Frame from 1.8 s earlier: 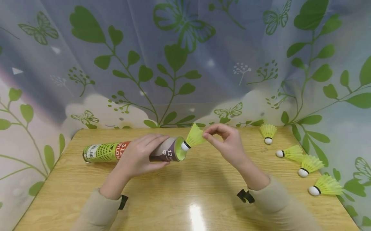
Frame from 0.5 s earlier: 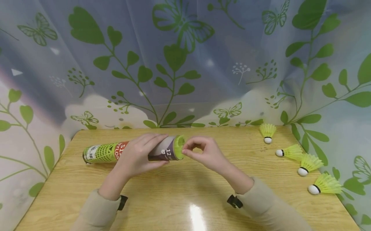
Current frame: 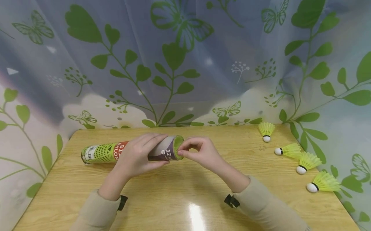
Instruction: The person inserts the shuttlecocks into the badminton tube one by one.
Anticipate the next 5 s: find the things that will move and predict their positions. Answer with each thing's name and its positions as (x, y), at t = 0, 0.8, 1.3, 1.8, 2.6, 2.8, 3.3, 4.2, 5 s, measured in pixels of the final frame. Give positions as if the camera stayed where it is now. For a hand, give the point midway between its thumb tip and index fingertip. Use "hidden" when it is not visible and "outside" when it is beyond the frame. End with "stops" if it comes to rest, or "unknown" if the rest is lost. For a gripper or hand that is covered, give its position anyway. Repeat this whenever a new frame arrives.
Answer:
right hand: (179, 150) (181, 152) (196, 143) (212, 134) (235, 130) (240, 129) (251, 128) (267, 123) (268, 126)

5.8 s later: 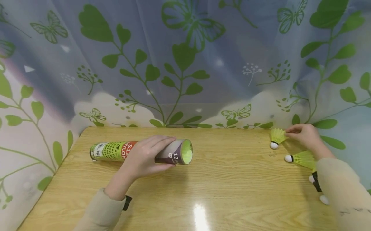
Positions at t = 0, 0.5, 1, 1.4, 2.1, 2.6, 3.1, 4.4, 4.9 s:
yellow shuttlecock: (277, 138) (276, 135) (273, 132) (266, 133) (246, 136) (233, 139) (218, 145) (186, 153) (183, 154)
right hand: (280, 132) (279, 130) (274, 126) (267, 125) (247, 128) (236, 131) (225, 139) (193, 152) (190, 153)

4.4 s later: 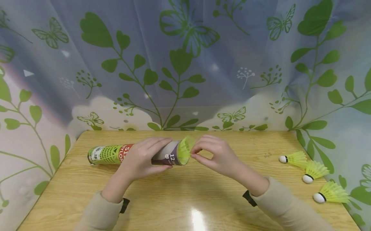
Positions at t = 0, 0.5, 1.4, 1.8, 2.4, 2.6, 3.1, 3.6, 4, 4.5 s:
right hand: (191, 152) (188, 154) (185, 155) (183, 157) (184, 158) (188, 156) (210, 146) (236, 142) (256, 141) (274, 143)

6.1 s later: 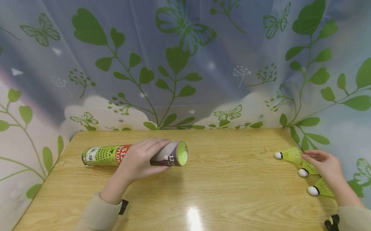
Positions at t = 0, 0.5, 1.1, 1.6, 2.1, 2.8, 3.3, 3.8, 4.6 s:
yellow shuttlecock: (289, 155) (289, 155) (288, 153) (285, 144) (274, 138) (253, 133) (239, 132) (222, 136) (196, 145)
right hand: (294, 152) (294, 154) (292, 153) (290, 143) (279, 137) (260, 131) (245, 130) (232, 135) (207, 144)

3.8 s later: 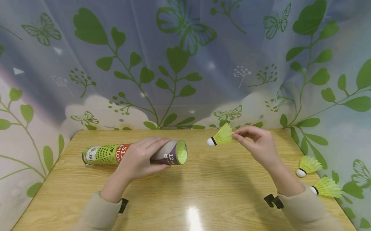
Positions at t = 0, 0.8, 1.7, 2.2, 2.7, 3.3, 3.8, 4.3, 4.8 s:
yellow shuttlecock: (221, 136) (195, 145) (182, 151) (181, 152) (180, 152) (180, 153) (180, 153) hidden hidden
right hand: (232, 135) (207, 144) (188, 151) (186, 150) (184, 151) (180, 155) (180, 155) (189, 152) (224, 142)

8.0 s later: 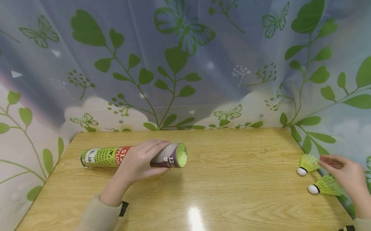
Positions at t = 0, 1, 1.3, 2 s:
yellow shuttlecock: (308, 165) (307, 165) (306, 165) (299, 154)
right hand: (313, 157) (310, 157) (310, 157) (307, 150)

